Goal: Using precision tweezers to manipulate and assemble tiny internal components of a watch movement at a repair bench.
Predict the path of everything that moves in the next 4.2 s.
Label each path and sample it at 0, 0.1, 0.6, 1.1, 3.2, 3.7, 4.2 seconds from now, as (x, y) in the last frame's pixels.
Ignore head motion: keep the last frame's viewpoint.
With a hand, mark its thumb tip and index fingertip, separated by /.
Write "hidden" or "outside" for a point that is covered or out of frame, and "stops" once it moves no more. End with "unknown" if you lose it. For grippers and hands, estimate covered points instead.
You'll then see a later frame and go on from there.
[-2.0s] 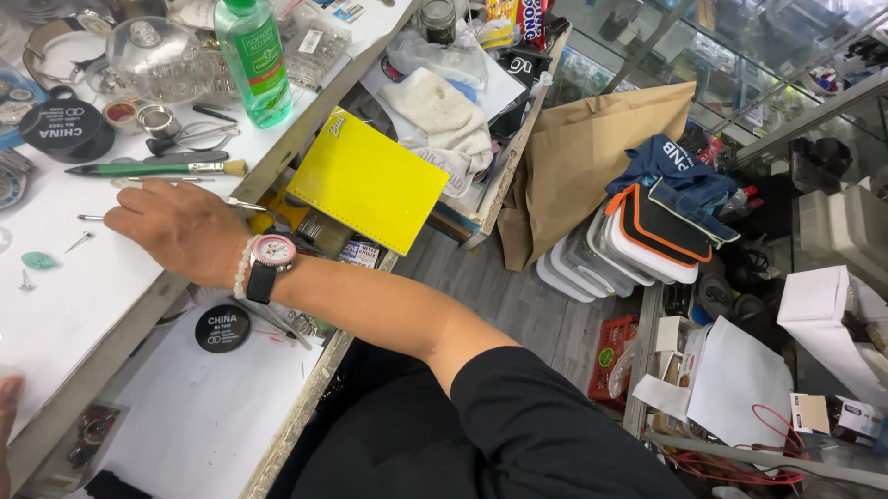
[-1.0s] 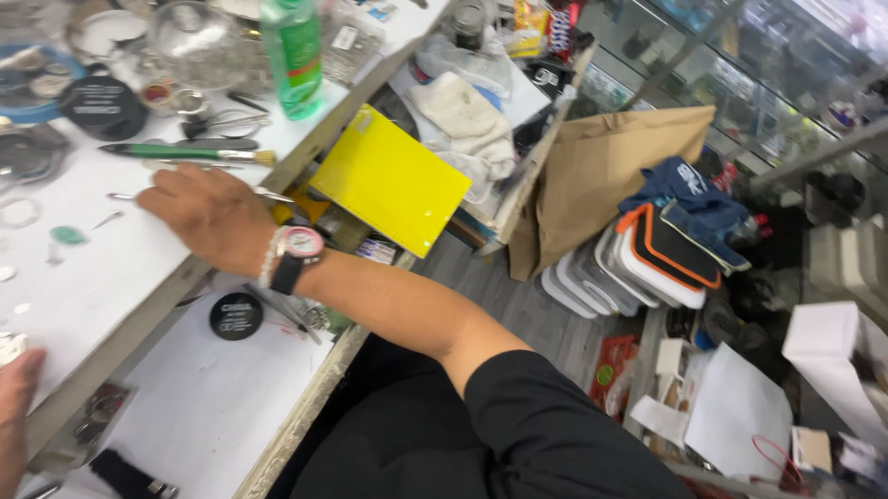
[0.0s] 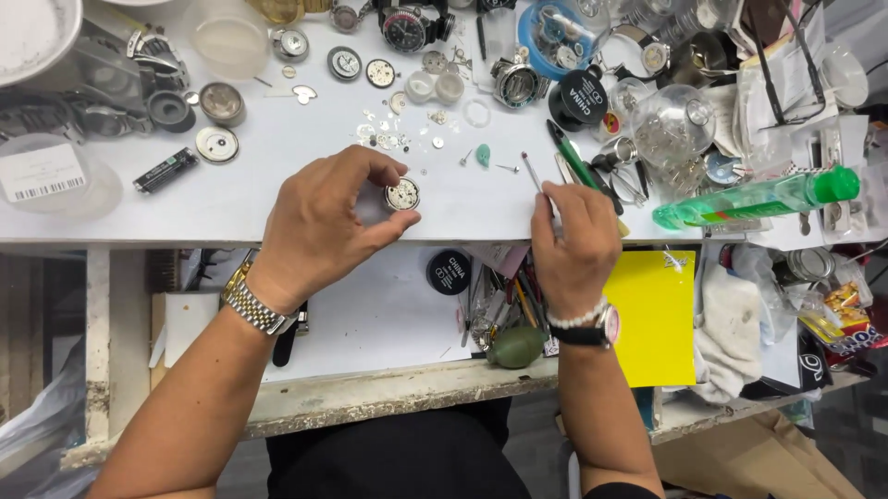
round silver watch movement: (402, 194) (400, 194) (399, 194) (398, 193) (390, 189) (382, 197) (390, 195)
right hand: (544, 192)/(548, 188) (533, 217)/(541, 211) (536, 256)/(541, 243) (549, 199)/(555, 184) (497, 196)/(496, 186) (605, 190)/(610, 197) (544, 170)/(533, 172)

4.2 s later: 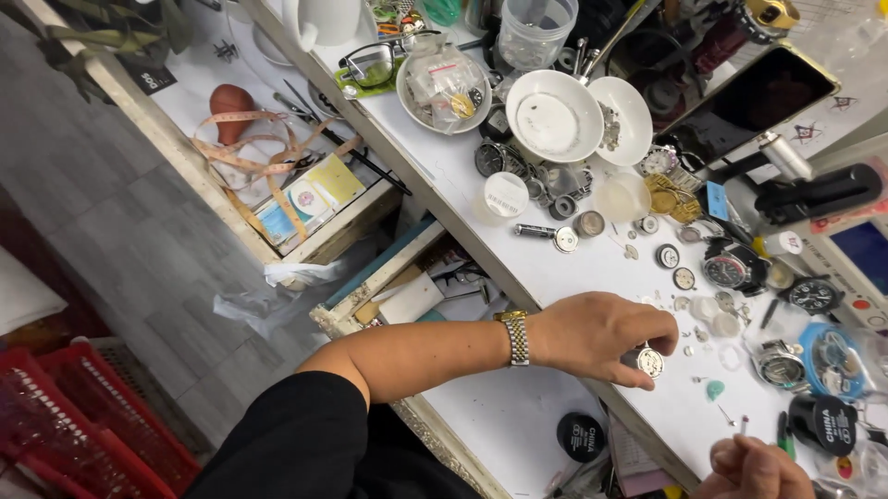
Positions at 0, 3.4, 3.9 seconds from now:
right hand: (770, 451)/(749, 442) (697, 400)/(700, 387) (719, 416)/(725, 404)

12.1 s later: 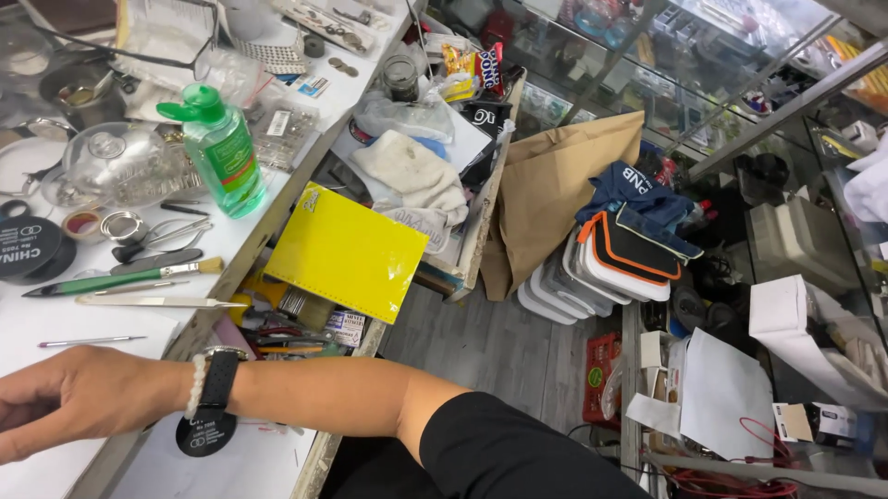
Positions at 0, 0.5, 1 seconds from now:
right hand: (3, 452)/outside (44, 412)/(33, 404) outside

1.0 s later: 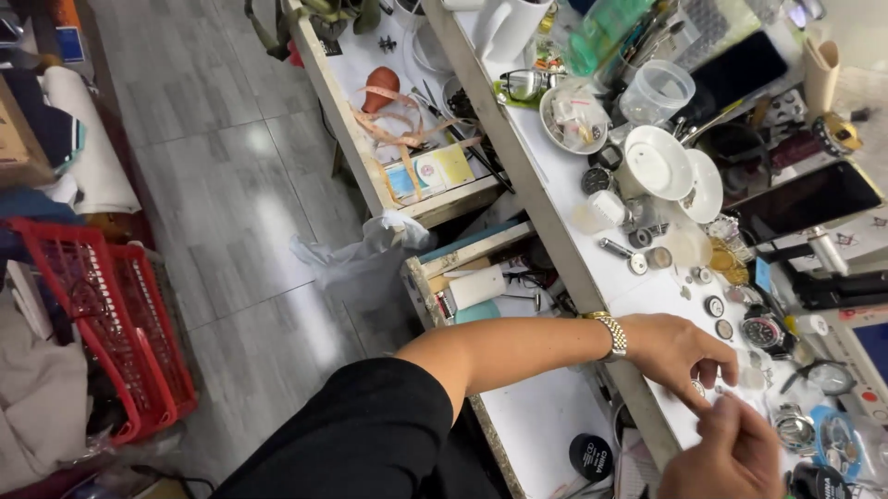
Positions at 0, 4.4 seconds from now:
round silver watch movement: (698, 387) (656, 376)
left hand: (710, 415)/(726, 386) (636, 408)/(673, 385)
right hand: (733, 401)/(724, 398) (756, 491)/(765, 480)

